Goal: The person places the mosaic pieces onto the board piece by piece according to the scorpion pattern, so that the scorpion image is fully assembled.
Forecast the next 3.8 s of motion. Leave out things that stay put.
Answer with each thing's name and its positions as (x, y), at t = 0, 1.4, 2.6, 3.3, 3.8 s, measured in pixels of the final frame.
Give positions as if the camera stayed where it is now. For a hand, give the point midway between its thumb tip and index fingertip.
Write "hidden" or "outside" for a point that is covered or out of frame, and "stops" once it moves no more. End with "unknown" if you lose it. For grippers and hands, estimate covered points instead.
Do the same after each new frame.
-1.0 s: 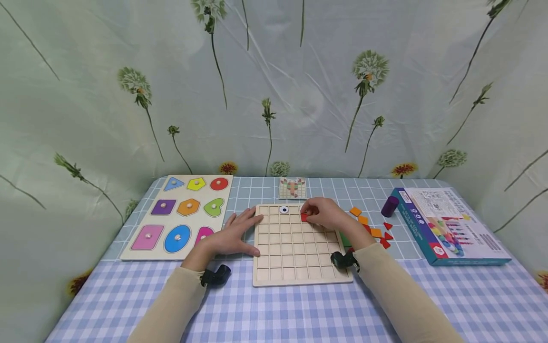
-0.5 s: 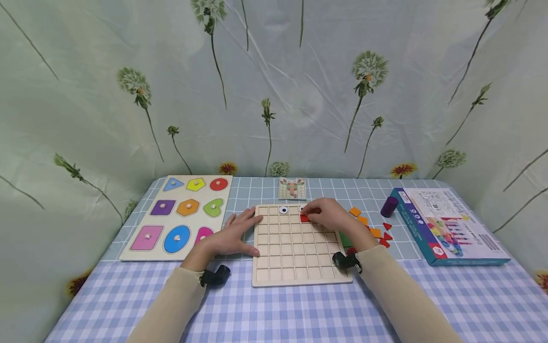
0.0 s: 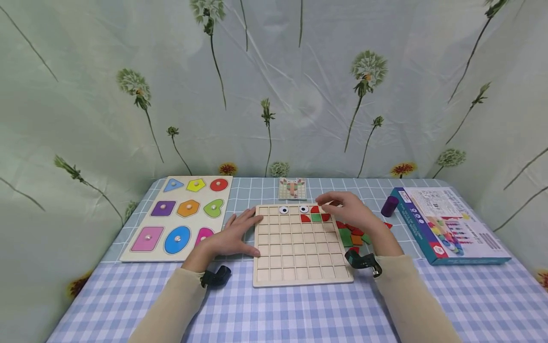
orange square tile: hidden (355, 211) (343, 201) (319, 205) (305, 215)
right hand: (317, 205) (353, 213) (340, 200) (319, 205) (304, 213)

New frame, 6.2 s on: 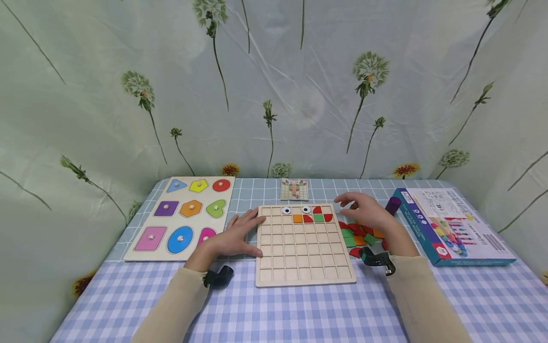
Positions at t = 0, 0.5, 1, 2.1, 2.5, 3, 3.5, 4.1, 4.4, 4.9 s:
orange square tile: (361, 222) (361, 222) (361, 220) (346, 208) (334, 211) (316, 218) (307, 222) (303, 227) (299, 228) (298, 229)
right hand: (337, 209) (350, 215) (355, 223) (343, 210) (332, 212) (314, 220) (304, 224) (301, 228) (298, 230) (298, 232)

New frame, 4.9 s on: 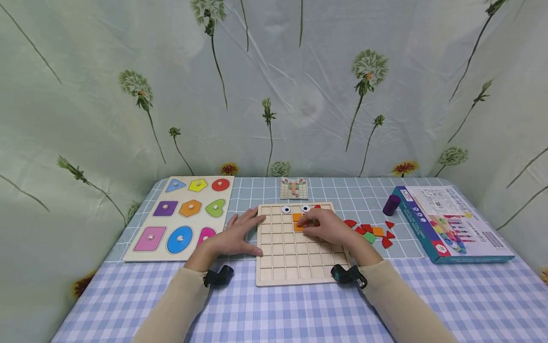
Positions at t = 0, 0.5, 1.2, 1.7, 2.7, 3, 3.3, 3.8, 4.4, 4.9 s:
orange square tile: (378, 232) (378, 232) (378, 232) (378, 232) (377, 230) (374, 226) (373, 223) (366, 212) (349, 213) (333, 217)
right hand: (298, 231) (312, 226) (345, 219) (364, 225) (373, 234) (371, 232) (370, 227) (362, 215) (343, 213) (328, 216)

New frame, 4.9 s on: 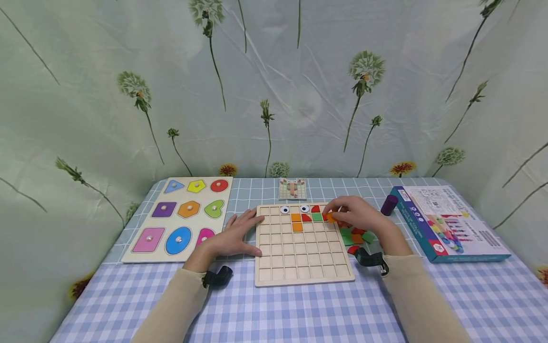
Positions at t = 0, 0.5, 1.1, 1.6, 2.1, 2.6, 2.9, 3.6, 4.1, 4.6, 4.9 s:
orange square tile: (331, 217) (315, 226) (300, 233) stops
right hand: (326, 217) (312, 225) (299, 235) (295, 237) (295, 239) (299, 239) (308, 229) (336, 217) (345, 219) (346, 222) (344, 225)

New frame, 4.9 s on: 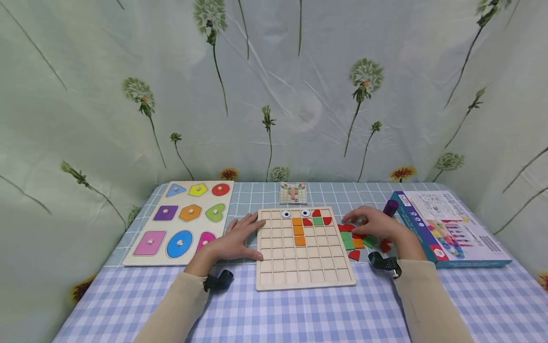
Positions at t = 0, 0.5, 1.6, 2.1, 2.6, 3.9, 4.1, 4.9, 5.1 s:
green square tile: (346, 235) (346, 235) (346, 235) (351, 232) (351, 230) (317, 224) (314, 226) (309, 230) (309, 230)
right hand: (344, 229) (345, 229) (342, 231) (348, 231) (348, 231) (316, 225) (313, 227) (308, 231) (308, 231)

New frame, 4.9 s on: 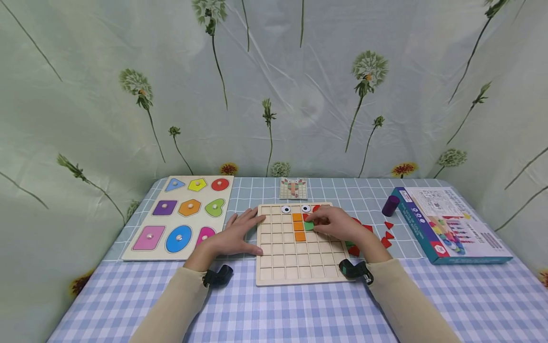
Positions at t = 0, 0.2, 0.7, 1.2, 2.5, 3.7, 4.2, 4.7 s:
red quarter-circle tile: (342, 222) (342, 222) (342, 222) (342, 222) (342, 219) (326, 222) (316, 230) (311, 234)
right hand: (308, 228) (308, 227) (312, 222) (328, 213) (337, 221) (324, 223) (314, 230) (310, 234)

